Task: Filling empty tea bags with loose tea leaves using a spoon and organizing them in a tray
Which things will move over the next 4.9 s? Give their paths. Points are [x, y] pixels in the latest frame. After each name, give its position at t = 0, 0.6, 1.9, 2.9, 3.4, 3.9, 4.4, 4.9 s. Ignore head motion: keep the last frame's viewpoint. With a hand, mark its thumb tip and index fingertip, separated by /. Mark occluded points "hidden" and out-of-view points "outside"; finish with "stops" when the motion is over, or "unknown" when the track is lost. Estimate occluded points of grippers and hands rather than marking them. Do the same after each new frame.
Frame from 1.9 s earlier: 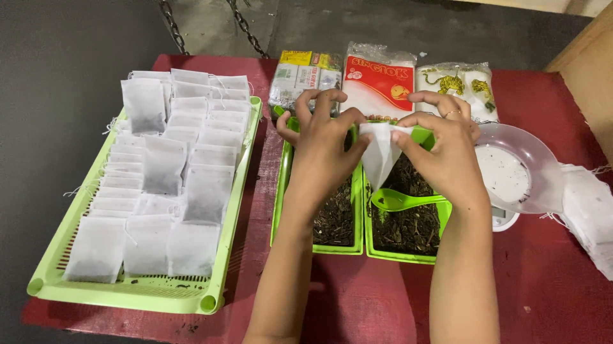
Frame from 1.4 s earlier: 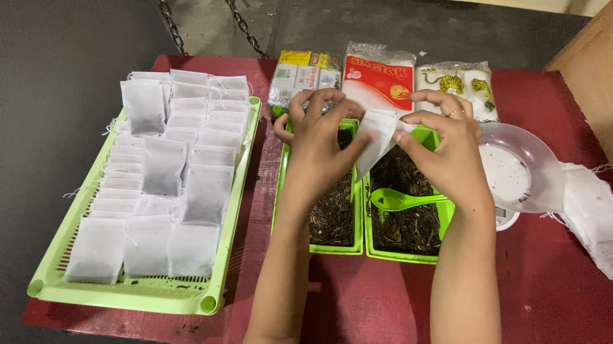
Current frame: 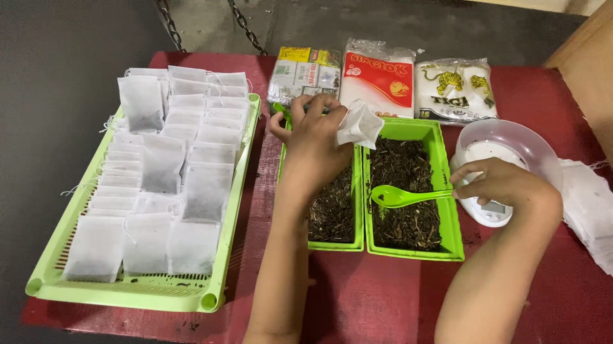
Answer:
white drawstring tea bag: [360, 125] [363, 126] [365, 130] [366, 133] [366, 135] stops
green plastic spoon: [407, 197] [391, 187] [433, 205] [422, 155] [416, 183] [404, 171] [422, 204] [437, 202]
left hand: [348, 144]/[347, 124] [350, 143]/[350, 124] [344, 148]/[352, 124] [346, 152]/[354, 125] [350, 152]/[352, 132] [349, 154]/[351, 135] stops
right hand: [457, 194]/[451, 187] [395, 169]/[392, 168] [442, 181]/[436, 186] [438, 140]/[430, 139] [429, 168]/[419, 169] [418, 157]/[408, 158] [431, 180]/[423, 188] [439, 173]/[434, 177]

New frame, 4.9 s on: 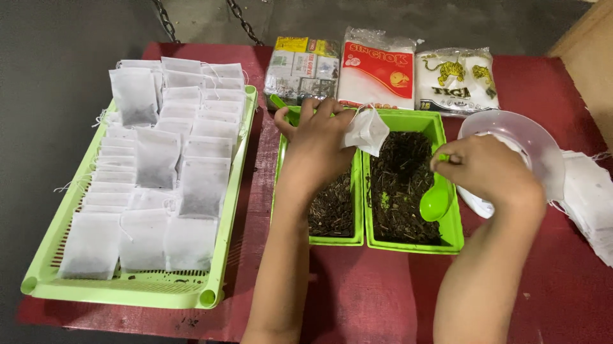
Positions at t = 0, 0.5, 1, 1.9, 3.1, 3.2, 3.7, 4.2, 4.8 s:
white drawstring tea bag: [367, 131] [368, 133] [368, 134] [369, 137] [368, 138] [368, 140] [366, 140] [367, 140] [357, 152]
green plastic spoon: [439, 195] [409, 210] [421, 203] [395, 215] [401, 165] [402, 163] [402, 163] [403, 167] [427, 150]
left hand: [347, 149]/[353, 130] [346, 151]/[351, 131] [347, 153]/[351, 136] [348, 155]/[350, 139] [347, 155]/[351, 138] [346, 155]/[350, 138] [346, 156]/[347, 142] [346, 157]/[348, 142] [329, 165]/[338, 161]
right hand: [440, 166]/[435, 170] [391, 176]/[400, 175] [420, 160]/[422, 173] [389, 171]/[395, 185] [420, 145]/[416, 155] [419, 143]/[412, 153] [421, 135]/[415, 147] [424, 143]/[422, 147] [477, 120]/[471, 119]

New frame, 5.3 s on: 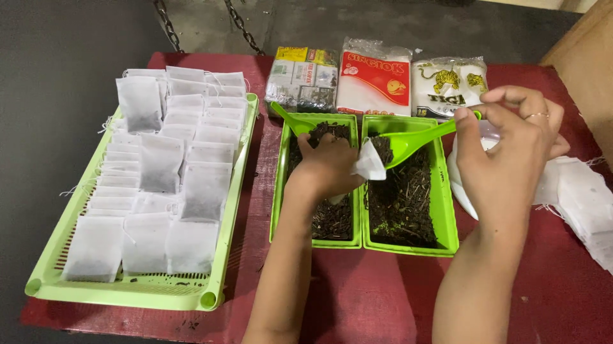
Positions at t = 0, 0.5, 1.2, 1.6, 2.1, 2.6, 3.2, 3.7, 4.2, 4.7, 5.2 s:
white drawstring tea bag: [369, 163] [373, 131] [354, 121] [358, 122] [369, 126] [386, 125] [386, 110] [410, 97] [415, 93] [413, 106] [410, 116]
green plastic spoon: [418, 140] [418, 109] [428, 173] [403, 185] [403, 195] stops
left hand: [361, 178]/[352, 171] [380, 149]/[365, 135] [358, 136]/[348, 124] [359, 139]/[349, 124] [374, 143]/[359, 130] [401, 167]/[364, 126] [394, 147]/[392, 118] [387, 139]/[384, 134] [381, 134]/[381, 131] [387, 144]/[380, 128] [391, 132]/[391, 133]
right hand: [462, 111]/[466, 112] [465, 119]/[461, 102] [460, 131]/[462, 137] [426, 153]/[438, 174] [405, 155]/[407, 141] [410, 122]/[415, 111] [402, 141]/[403, 129] [410, 130]/[405, 121] [395, 138]/[399, 126] [394, 146]/[403, 117] [405, 127]/[405, 124]

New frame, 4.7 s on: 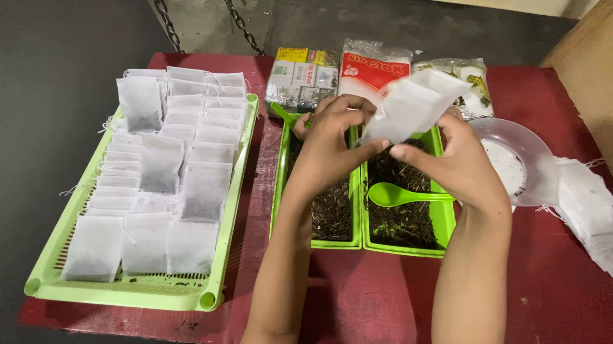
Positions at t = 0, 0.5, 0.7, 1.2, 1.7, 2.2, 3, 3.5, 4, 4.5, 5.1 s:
white drawstring tea bag: [412, 107] [409, 117] [406, 123] [408, 123] [402, 132] [409, 134] [403, 109] [403, 108] [400, 108] [401, 125] [401, 148]
left hand: [386, 144]/[379, 129] [389, 133]/[389, 134] [384, 134]/[383, 117] [386, 124]/[387, 129] [396, 166]/[392, 122] [402, 165]/[379, 159] [388, 139]/[389, 131] [375, 114]/[381, 134] [387, 144]/[382, 133] [389, 156]/[383, 148] [388, 142]/[387, 137]
right hand: [393, 147]/[401, 118] [404, 128]/[403, 125] [404, 132]/[405, 111] [404, 136]/[412, 96] [421, 121]/[411, 119] [431, 115]/[415, 112] [404, 132]/[402, 125] [402, 134]/[399, 124] [398, 140]/[400, 127] [407, 132]/[411, 121] [404, 132]/[402, 126]

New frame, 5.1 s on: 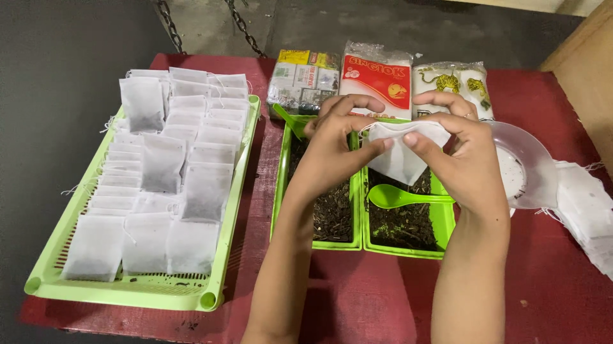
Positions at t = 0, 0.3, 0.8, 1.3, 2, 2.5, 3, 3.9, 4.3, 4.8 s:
white drawstring tea bag: [402, 149] [400, 153] [400, 141] [389, 137] [391, 149] [390, 145] [390, 141] [369, 133] [372, 133] [365, 122]
green plastic spoon: [403, 197] [403, 197] [403, 197] [403, 197] [403, 197] [403, 197] [403, 197] [404, 197] [412, 188] [411, 222]
left hand: [390, 143]/[388, 138] [393, 138]/[397, 130] [394, 138]/[366, 119] [381, 124]/[374, 120] [388, 129]/[387, 126] [382, 128]/[378, 120] [394, 167]/[389, 155] [350, 151]/[340, 150] [353, 153]/[342, 150] [348, 139]/[341, 136]
right hand: [405, 134]/[403, 127] [399, 141]/[403, 128] [405, 126]/[414, 122] [418, 122]/[403, 110] [403, 128]/[407, 126] [410, 127]/[413, 121] [412, 131]/[409, 120] [438, 201]/[432, 198] [436, 180]/[437, 183] [425, 192]/[444, 204]

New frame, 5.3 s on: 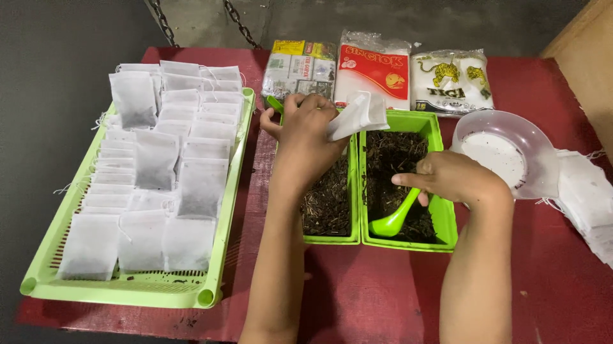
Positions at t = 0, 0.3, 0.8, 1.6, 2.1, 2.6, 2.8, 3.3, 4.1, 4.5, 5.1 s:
white drawstring tea bag: [360, 115] [359, 115] [363, 117] [363, 117] [364, 128] [366, 160] [372, 162] [390, 139] [376, 117] [371, 109] [381, 116]
green plastic spoon: [398, 215] [399, 215] [400, 171] [401, 170] [416, 159] [438, 149] [434, 147] [443, 113] [495, 88] [413, 174] [401, 194]
left hand: [343, 136]/[338, 117] [344, 138]/[336, 122] [347, 136]/[339, 119] [345, 140]/[340, 131] [339, 146]/[336, 143] [333, 169]/[329, 180] [344, 172]/[338, 182] [392, 165]/[368, 156] [382, 140]/[368, 133] [380, 135]/[364, 123] [389, 139]/[386, 126]
right hand: [391, 180]/[428, 207] [401, 195]/[421, 200] [406, 150]/[423, 153] [416, 151]/[421, 153] [445, 139]/[448, 139] [481, 124]/[483, 128] [478, 123]/[482, 124] [479, 118]/[490, 113] [567, 95]/[564, 106] [423, 150]/[434, 148] [406, 131]/[414, 111]

